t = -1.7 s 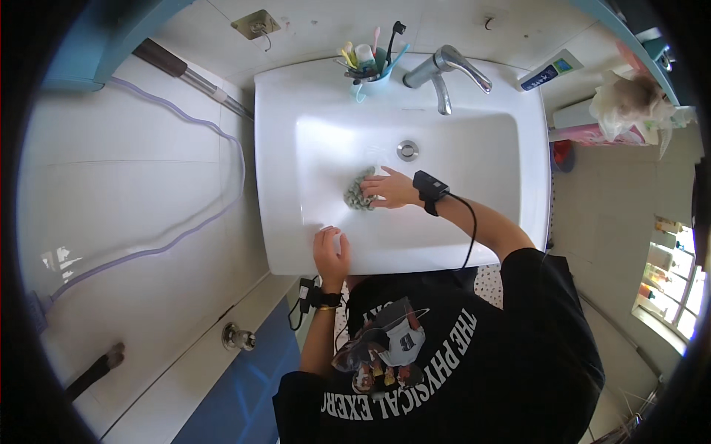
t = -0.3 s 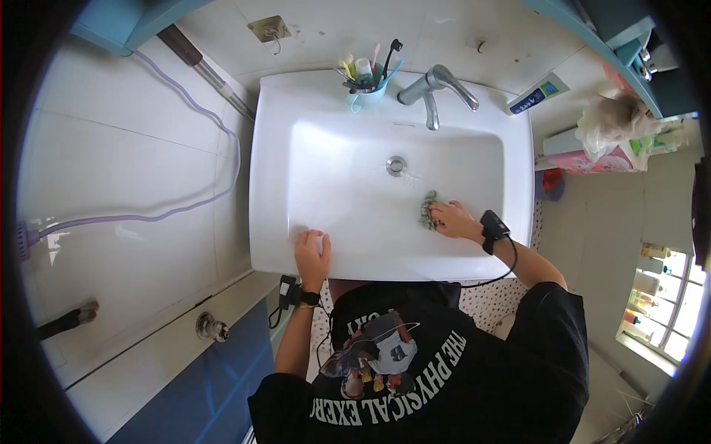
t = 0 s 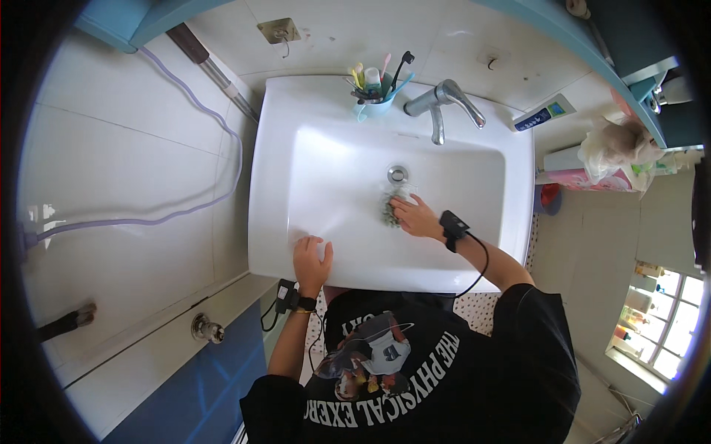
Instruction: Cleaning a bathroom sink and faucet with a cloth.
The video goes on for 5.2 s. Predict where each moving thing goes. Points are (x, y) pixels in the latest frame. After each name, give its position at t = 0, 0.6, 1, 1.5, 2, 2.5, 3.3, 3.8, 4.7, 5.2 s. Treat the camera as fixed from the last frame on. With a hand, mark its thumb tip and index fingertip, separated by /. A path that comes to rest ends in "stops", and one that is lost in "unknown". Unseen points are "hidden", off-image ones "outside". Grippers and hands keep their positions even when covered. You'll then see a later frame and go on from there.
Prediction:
green chenille cloth: (392, 208) (386, 196) (394, 175) (379, 206) (379, 206) (406, 204) (409, 187) (394, 183) (346, 195) (324, 154)
left hand: (326, 244)/(321, 243) (328, 246)/(321, 244) (327, 245)/(322, 243) (328, 245)/(321, 244) (327, 247)/(320, 246) (326, 246)/(320, 245) (328, 242)/(323, 243) (329, 241)/(323, 241) (327, 245)/(322, 239) (323, 245)/(308, 226)
right hand: (402, 223)/(397, 213) (390, 214)/(395, 198) (397, 194)/(402, 181) (394, 199)/(397, 191) (384, 188)/(388, 180) (407, 202)/(411, 194) (414, 190)/(420, 177) (387, 191)/(390, 182) (343, 224)/(331, 204) (302, 175)/(306, 146)

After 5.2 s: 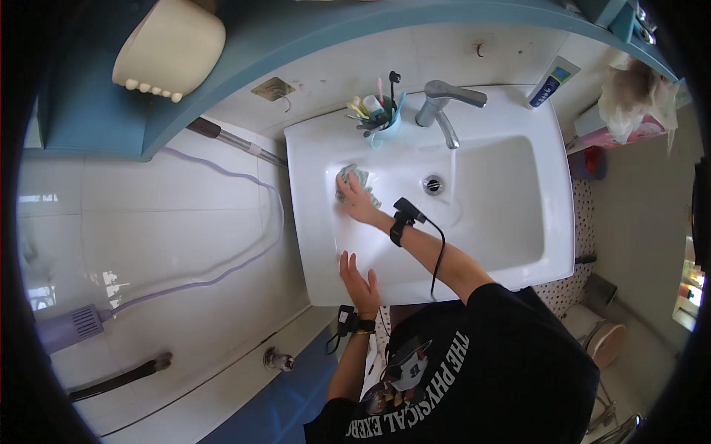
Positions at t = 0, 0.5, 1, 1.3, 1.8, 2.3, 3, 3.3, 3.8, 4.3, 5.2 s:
green chenille cloth: (354, 185) (420, 240) (461, 172) (488, 217) (502, 206) (391, 231) (450, 222) (445, 176) (443, 176) (449, 176) (425, 183)
left hand: (371, 271)/(353, 256) (367, 270)/(355, 258) (369, 269)/(361, 260) (368, 268)/(361, 261) (366, 270)/(360, 264) (371, 269)/(365, 264) (377, 264)/(370, 258) (429, 211)/(426, 203) (435, 175)/(450, 173) (435, 174)/(454, 174) (403, 189)/(399, 184)
right hand: (341, 209)/(336, 181) (420, 257)/(414, 252) (455, 205)/(448, 187) (496, 240)/(489, 230) (507, 237)/(504, 225) (393, 256)/(386, 242) (449, 214)/(446, 212) (446, 163)/(441, 161) (431, 167)/(435, 170) (440, 171)/(440, 157) (428, 152)/(425, 150)

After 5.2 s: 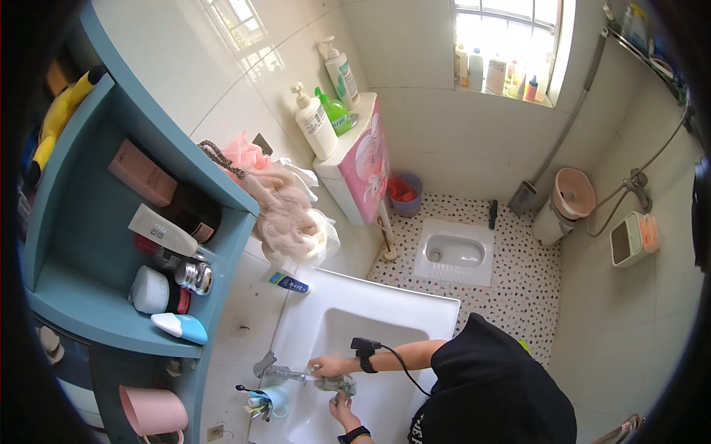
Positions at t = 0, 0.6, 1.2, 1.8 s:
left hand: (337, 396)/(335, 393) (327, 385)/(325, 387) (322, 386)/(325, 376) (335, 386)/(338, 382)
right hand: (311, 374)/(311, 372) (337, 391)/(331, 384) (319, 393)/(320, 387) (325, 378)/(329, 376)

